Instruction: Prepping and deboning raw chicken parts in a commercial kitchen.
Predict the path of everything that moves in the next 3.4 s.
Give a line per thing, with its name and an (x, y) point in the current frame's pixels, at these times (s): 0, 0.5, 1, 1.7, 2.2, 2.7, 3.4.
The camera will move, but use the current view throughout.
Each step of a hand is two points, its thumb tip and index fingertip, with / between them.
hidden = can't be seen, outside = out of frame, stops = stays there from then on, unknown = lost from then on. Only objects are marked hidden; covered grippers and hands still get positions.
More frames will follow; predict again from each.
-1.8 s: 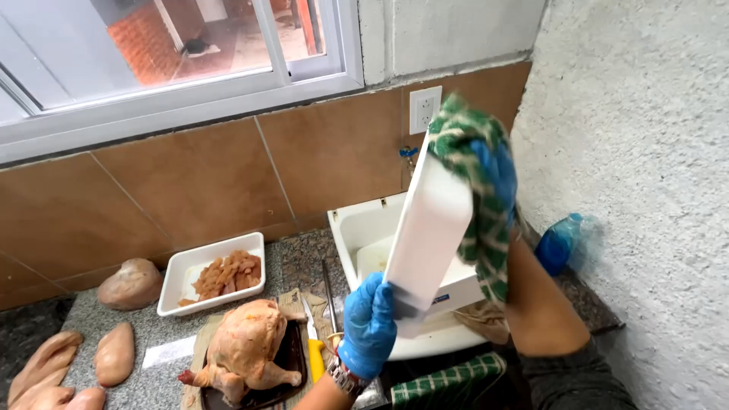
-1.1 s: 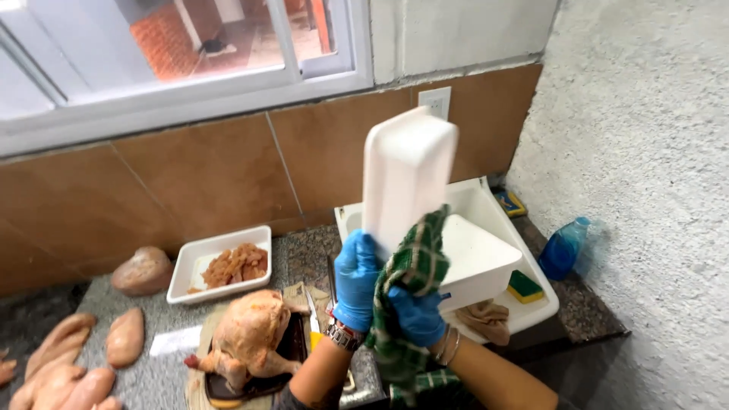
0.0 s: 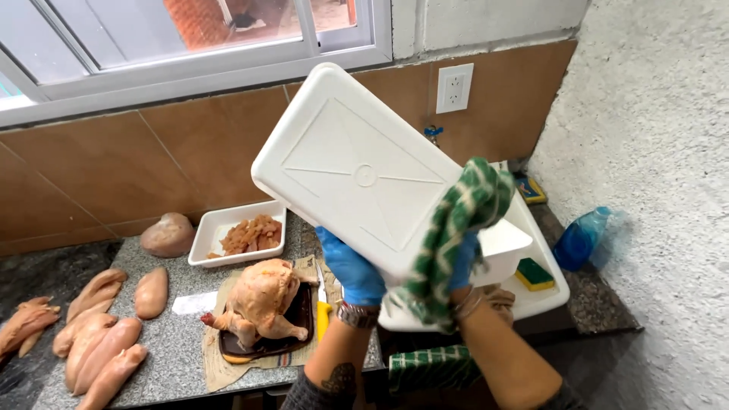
white plastic tray: (359, 174) (372, 205) (375, 288) (315, 238) (326, 256) (317, 255) (273, 245)
green checkered towel: (458, 233) (432, 320) (481, 290) (399, 307) (373, 277) (360, 275) (336, 267)
left hand: (321, 228)/(335, 206) (336, 237)/(349, 226) (315, 277)/(318, 277) (325, 245)/(292, 195) (267, 276)/(269, 241) (290, 301)/(247, 262) (270, 306)/(222, 279)
right hand: (428, 277)/(412, 263) (460, 258)/(450, 245) (455, 211)/(442, 225) (357, 283)/(356, 261) (306, 358)/(289, 317) (297, 287)/(280, 253) (295, 241)/(306, 208)

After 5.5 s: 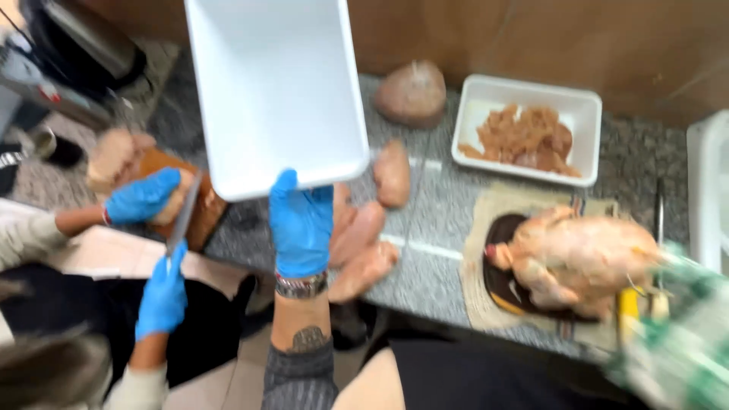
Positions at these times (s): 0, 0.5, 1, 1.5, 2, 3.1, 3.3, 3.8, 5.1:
white plastic tray: (277, 85) (366, 167) (336, 115) (344, 153) (328, 256) (327, 211) (326, 223) (318, 228) (324, 227)
green checkered towel: (678, 336) (436, 295) (407, 269) stops
raw chicken strip: hidden hidden hidden hidden (228, 161) (266, 247) (275, 243) stops
raw chicken strip: hidden hidden hidden hidden hidden hidden hidden (224, 161) (299, 239)
left hand: (294, 181)/(301, 163) (381, 263)/(376, 239) (382, 189)/(379, 176) (230, 165)/(271, 157) (181, 280)/(178, 246) (245, 242)/(276, 223) (247, 250)/(281, 232) (246, 257)/(280, 243) (248, 255)/(281, 238)
right hand: (604, 376)/(589, 336) (441, 298)/(454, 279) (424, 169)/(410, 158) (409, 118)/(405, 107) (250, 158)/(241, 150) (252, 230)/(258, 226) (238, 188)/(234, 191) (241, 173)/(234, 164) (230, 161)/(230, 161)

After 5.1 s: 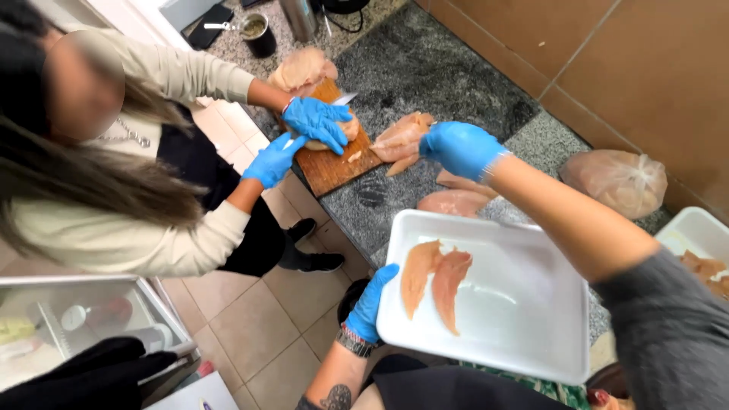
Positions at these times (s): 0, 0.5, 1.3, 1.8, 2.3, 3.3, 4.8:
white plastic tray: (484, 296) (470, 282) (473, 284) (472, 272) (480, 274) (471, 266) (472, 264)
raw chicken strip: (418, 274) (407, 268) (407, 274) (407, 268) (414, 263) (406, 254) (405, 254)
raw chicken strip: (449, 287) (437, 276) (437, 281) (437, 274) (443, 273) (433, 279) (435, 264)
raw chicken strip: hidden (405, 150) (414, 145) (435, 159) (471, 289) (462, 285) (465, 273)
left hand: (394, 269)/(427, 268) (384, 263)/(412, 260) (382, 268)/(411, 263) (384, 260)/(415, 251) (393, 257)/(418, 247) (384, 246)/(416, 240) (383, 248)/(409, 240)
right hand: (428, 161)/(426, 158) (418, 149)/(414, 142) (428, 155)/(425, 143) (461, 166)/(459, 152) (474, 283)/(468, 260) (446, 252)/(435, 255) (504, 282)/(487, 273)

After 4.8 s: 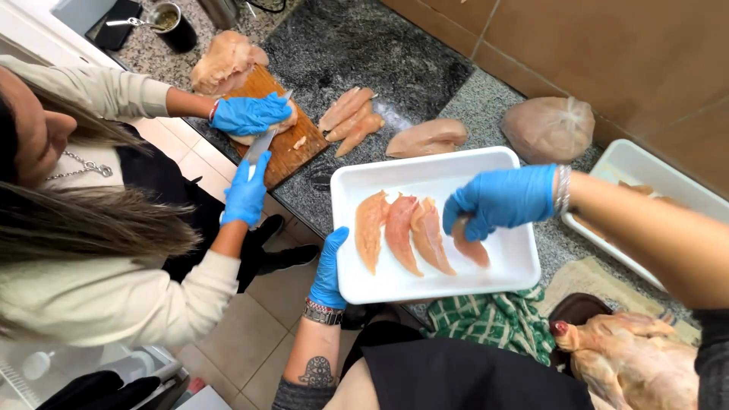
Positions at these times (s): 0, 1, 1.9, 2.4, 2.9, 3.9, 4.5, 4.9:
white plastic tray: (434, 225) (424, 236) (428, 241) (423, 239) (425, 243) (422, 242) (411, 233) (418, 230)
raw chicken strip: (369, 230) (358, 238) (367, 246) (359, 239) (363, 242) (366, 240) (352, 233) (359, 236)
raw chicken strip: (400, 233) (390, 243) (394, 247) (389, 243) (393, 247) (393, 245) (382, 238) (388, 238)
raw chicken strip: (429, 236) (417, 244) (423, 249) (416, 245) (419, 248) (418, 247) (407, 238) (414, 238)
raw chicken strip: (468, 241) (446, 240) (451, 244) (444, 242) (447, 246) (440, 245) (432, 238) (437, 233)
raw chicken strip: (359, 134) (354, 135) (483, 249) (470, 232) (472, 236) (475, 244) (466, 232) (470, 231)
raw chicken strip: hidden hidden (345, 112) (345, 112) (355, 121) (457, 234) (447, 224) (452, 224)
raw chicken strip: hidden hidden (352, 129) (352, 129) (352, 129) (352, 129) (350, 134) (404, 126)
left hand: (345, 230)/(370, 216) (338, 246)/(366, 236) (339, 249)/(363, 234) (337, 253)/(364, 241) (342, 249)/(368, 240) (342, 253)/(363, 240) (338, 251)/(360, 239) (343, 244)/(365, 233)
right hand: (464, 237)/(447, 232) (353, 142)/(342, 146) (483, 226)/(480, 219) (378, 109)/(367, 105) (374, 122)/(372, 109) (417, 132)/(400, 128) (336, 140)/(329, 134) (411, 146)/(402, 128)

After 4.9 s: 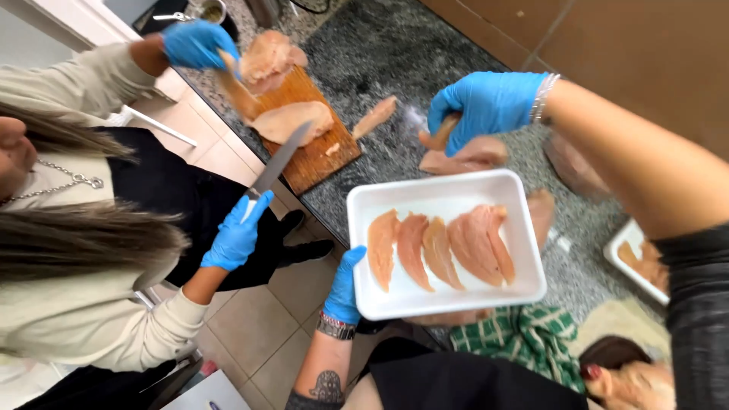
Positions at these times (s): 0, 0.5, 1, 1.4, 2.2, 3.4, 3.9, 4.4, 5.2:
white plastic tray: (444, 245) (448, 248) (442, 278) (442, 245) (484, 282) (439, 77) (439, 28) stops
green checkered towel: (522, 339) (522, 339) (522, 339) (522, 339) (522, 339) (522, 339) (522, 339) (517, 336) outside
raw chicken strip: (382, 247) (381, 249) (383, 274) (378, 245) (406, 269) (406, 65) (410, 17) stops
raw chicken strip: (411, 249) (411, 253) (413, 276) (406, 246) (435, 283) (421, 77) (424, 32) stops
raw chicken strip: (439, 253) (438, 261) (437, 281) (431, 251) (475, 301) (434, 89) (436, 45) stops
raw chicken strip: (464, 248) (482, 266) (479, 283) (471, 246) (522, 320) (457, 103) hidden hidden hidden
raw chicken strip: (501, 251) (509, 258) (503, 249) (499, 243) (556, 324) (476, 112) hidden hidden hidden
raw chicken strip: (482, 241) (490, 251) (489, 272) (483, 235) (534, 305) (465, 104) (462, 65) stops
raw chicken strip: (441, 133) (459, 257) (454, 271) (447, 242) (494, 299) (447, 91) (445, 51) stops
raw chicken strip: (375, 116) (375, 116) (369, 129) (385, 113) (455, 286) (430, 76) (429, 33) stops
left hand: (362, 251)/(386, 240) (357, 253)/(383, 237) (275, 205)/(300, 184) (311, 223)/(336, 200) (385, 283)/(414, 261) (375, 88)/(385, 87) (441, 126)/(438, 109) (537, 384)/(564, 357) outside
right hand: (446, 155)/(438, 135) (455, 238)/(434, 223) (382, 120)/(379, 105) (393, 118)/(390, 102) (477, 264)/(460, 253) (492, 95)/(491, 86) (556, 138)/(547, 133) outside outside

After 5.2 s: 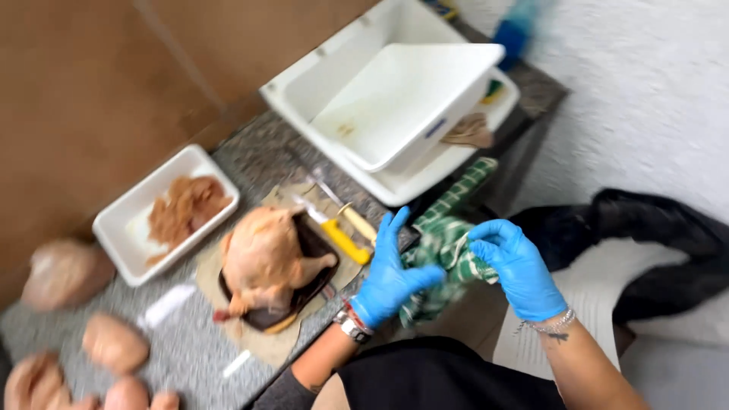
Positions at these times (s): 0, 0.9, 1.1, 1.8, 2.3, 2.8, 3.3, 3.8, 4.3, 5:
green checkered towel: (447, 262) (553, 179) (564, 157) (502, 139) (502, 164) (490, 190) stops
yellow-handled knife: (335, 231) (335, 231) (335, 231) (335, 231) (335, 231) (336, 224) (342, 206) (257, 241) (273, 271) (291, 284)
whole raw chicken: (264, 257) (264, 257) (264, 257) (264, 257) (264, 257) (272, 246) (296, 239) (295, 230) (297, 230) (286, 239)
left hand: (430, 258)/(408, 212) (504, 169)/(502, 162) (532, 167)/(530, 157) (523, 170)/(485, 133) (485, 189)/(473, 178) (289, 268)/(261, 283) (288, 283)/(278, 294) (280, 291)/(280, 299) (293, 303)/(288, 300) (264, 305)/(274, 312)
right hand: (477, 239)/(475, 231) (618, 132)/(610, 126) (613, 111)/(602, 110) (526, 156)/(506, 127) (535, 157)/(522, 143) (344, 240)/(349, 228) (327, 240)/(340, 219) (270, 260)/(273, 230) (289, 290)/(292, 266) (296, 299)/(305, 284)

